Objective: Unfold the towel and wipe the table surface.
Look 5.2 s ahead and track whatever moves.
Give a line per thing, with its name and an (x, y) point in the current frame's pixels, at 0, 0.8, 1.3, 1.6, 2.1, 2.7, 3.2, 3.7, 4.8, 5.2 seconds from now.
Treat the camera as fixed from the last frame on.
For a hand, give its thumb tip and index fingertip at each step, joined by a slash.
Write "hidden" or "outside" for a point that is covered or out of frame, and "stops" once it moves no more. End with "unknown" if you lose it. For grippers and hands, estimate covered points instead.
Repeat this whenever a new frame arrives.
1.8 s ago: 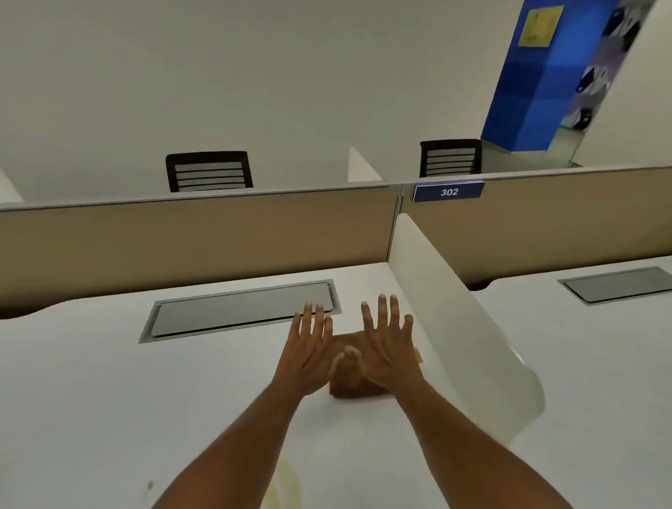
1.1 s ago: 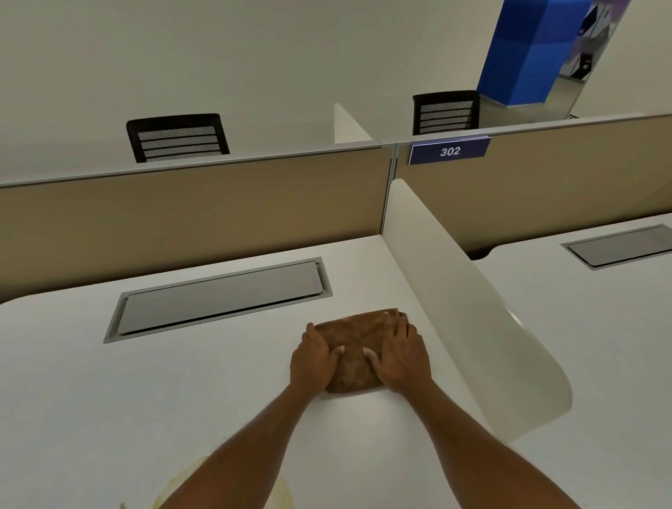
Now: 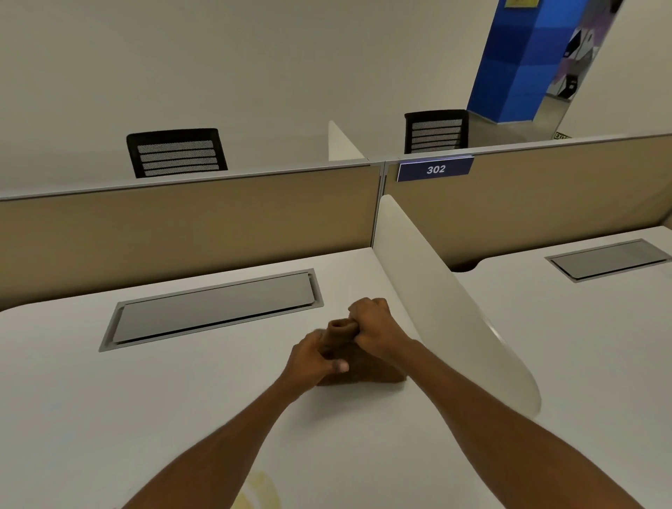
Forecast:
brown towel: (355, 355) (303, 361) outside outside outside outside (223, 508) (148, 502) outside outside
left hand: (351, 366)/(338, 333) (255, 347)/(249, 350) outside outside outside outside outside outside outside outside
right hand: (359, 329)/(353, 331) (343, 303)/(349, 317) (303, 435)/(312, 449) (279, 497)/(298, 506) (248, 507)/(285, 471) outside/(230, 497) (159, 484)/(232, 438) outside/(129, 446) outside outside/(270, 454)

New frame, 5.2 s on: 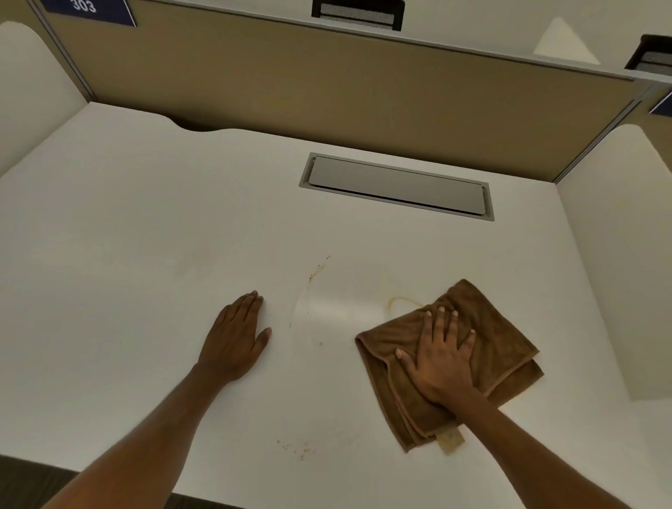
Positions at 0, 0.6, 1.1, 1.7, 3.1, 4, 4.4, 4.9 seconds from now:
brown towel: (446, 362) (383, 277) (324, 288) (304, 368) (395, 325) (279, 281) (277, 334) (320, 421)
left hand: (267, 328)/(256, 302) (259, 322)/(244, 295) (256, 313)/(241, 292) (247, 314)/(243, 294) (263, 318)/(238, 303) (232, 309)/(217, 285) (202, 312)/(208, 301) (297, 364)/(284, 338)
right hand: (398, 346)/(431, 315) (334, 263)/(362, 241) (273, 300)/(285, 263) (252, 400)/(260, 348) (348, 307)/(379, 280) (234, 305)/(234, 267) (232, 370)/(232, 324) (273, 464)/(280, 402)

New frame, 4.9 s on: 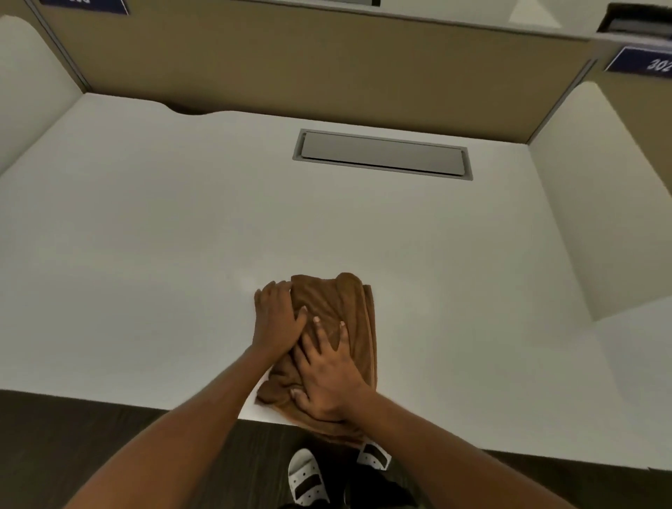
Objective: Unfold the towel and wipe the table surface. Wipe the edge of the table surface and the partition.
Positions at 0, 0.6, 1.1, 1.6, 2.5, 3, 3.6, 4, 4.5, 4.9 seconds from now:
brown towel: (328, 352) (433, 364) (424, 364) (346, 340) (265, 304) (348, 347) (401, 359) (475, 398) outside (425, 431)
left hand: (303, 307)/(290, 287) (392, 326)/(372, 325) (395, 333)/(383, 327) (306, 298)/(296, 297) (249, 254)/(239, 269) (329, 307)/(319, 301) (395, 314)/(398, 316) (475, 339)/(496, 347) (527, 482)/(539, 493) (451, 381)/(459, 391)
right hand: (290, 385)/(291, 339) (387, 348)/(411, 315) (430, 321)/(425, 309) (346, 287)/(348, 284) (262, 260)/(266, 265) (368, 297)/(373, 302) (463, 338)/(460, 339) (545, 398)/(538, 407) outside (473, 446)/(470, 466)

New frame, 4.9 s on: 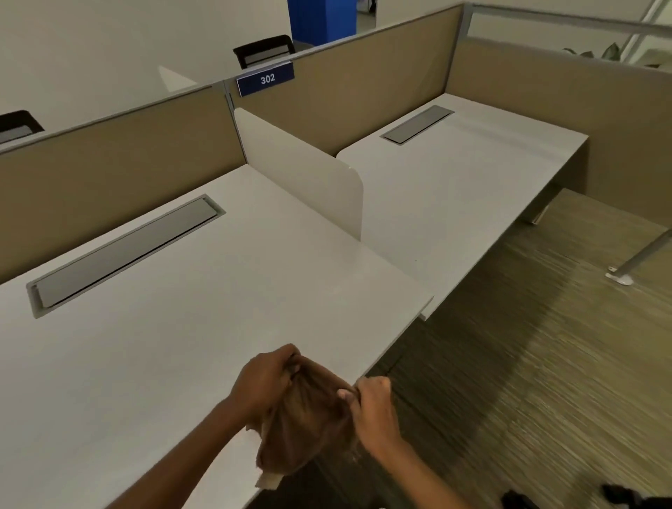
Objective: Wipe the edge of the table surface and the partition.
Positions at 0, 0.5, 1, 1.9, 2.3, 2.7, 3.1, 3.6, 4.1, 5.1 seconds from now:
brown towel: (304, 415) (300, 409) (313, 391) (380, 318) (399, 298) (395, 302) (356, 350) (325, 383) (377, 325) (404, 276)
left hand: (292, 362)/(301, 364) (296, 351)/(294, 331) (304, 333)/(303, 313) (352, 283)/(345, 265) (354, 279)/(345, 263) (353, 279)/(344, 262) (353, 279)/(346, 260) (353, 278)/(346, 261) (352, 277)/(347, 260) (347, 276)/(342, 257)
right hand: (336, 387)/(352, 400) (294, 389)/(338, 403) (317, 360)/(354, 376) (385, 293)/(413, 309) (401, 275)/(431, 289) (404, 293)/(439, 300) (365, 344)/(390, 346) (336, 369)/(364, 377) (402, 308)/(423, 316) (417, 248)/(409, 254)

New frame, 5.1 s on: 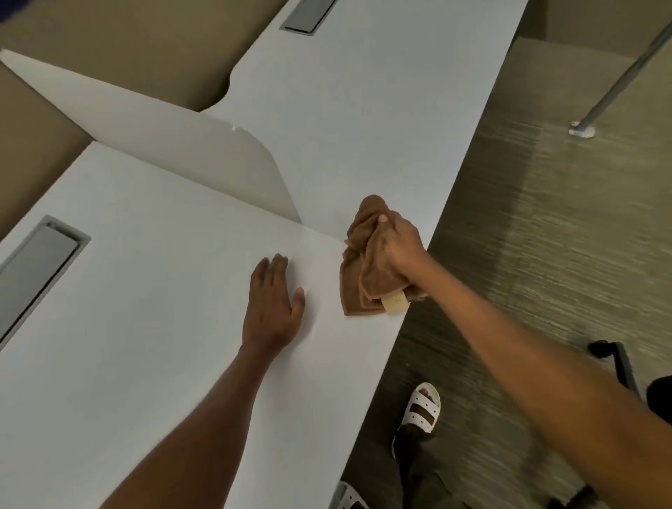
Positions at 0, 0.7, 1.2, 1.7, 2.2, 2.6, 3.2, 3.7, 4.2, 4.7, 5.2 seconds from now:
brown towel: (375, 259) (318, 244) (344, 259) (393, 280) (317, 253) (345, 263) (377, 279) (323, 258) (371, 278) (413, 290) (439, 284)
left hand: (298, 288)/(281, 259) (297, 284)/(280, 260) (295, 285)/(280, 260) (298, 286)/(282, 262) (298, 285)/(283, 259) (294, 285)/(279, 260) (296, 285)/(280, 262) (294, 283)/(279, 259) (294, 283)/(279, 258) (294, 286)/(278, 263) (337, 298)/(324, 280)
right hand: (381, 215)/(372, 224) (296, 231)/(305, 241) (329, 251)/(337, 252) (382, 269)/(389, 280) (297, 238)/(300, 221) (333, 249)/(332, 234) (362, 263)/(365, 265) (308, 241)/(306, 219) (361, 260)/(361, 260) (408, 273)/(401, 271) (428, 258)/(421, 261)

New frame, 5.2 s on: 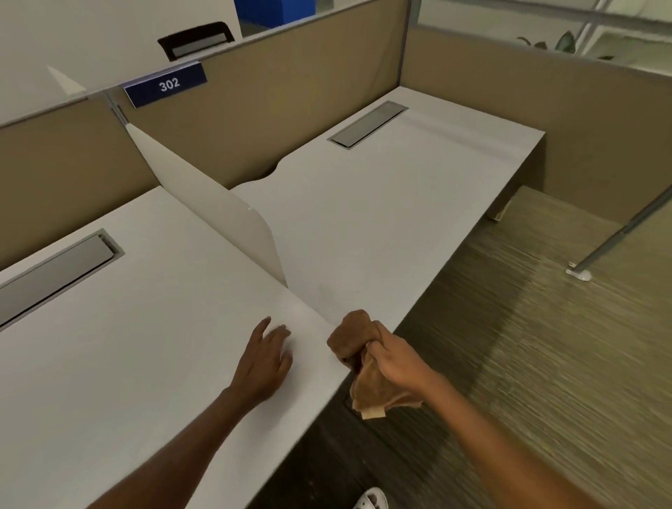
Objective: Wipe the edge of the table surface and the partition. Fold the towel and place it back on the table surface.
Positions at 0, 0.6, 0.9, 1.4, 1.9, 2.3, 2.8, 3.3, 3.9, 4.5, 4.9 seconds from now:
brown towel: (370, 362) (367, 326) (340, 302) (324, 317) (362, 347) (316, 313) (332, 327) (311, 340) (203, 366) (121, 373) (96, 377)
left hand: (287, 352)/(285, 335) (286, 339)/(280, 311) (284, 333)/(271, 318) (274, 338)/(259, 324) (271, 336)/(260, 326) (274, 337)/(261, 324) (284, 292)/(295, 312) (281, 320)/(288, 330) (152, 334)/(169, 324) (58, 324)/(77, 317) (1, 336)/(21, 335)
right hand: (365, 338)/(361, 339) (370, 298)/(363, 297) (337, 279)/(328, 284) (315, 304)/(304, 309) (347, 331)/(343, 336) (301, 292)/(288, 288) (320, 320)/(310, 316) (295, 361)/(271, 350) (224, 342)/(245, 339) (136, 350)/(140, 351) (142, 314)/(138, 327)

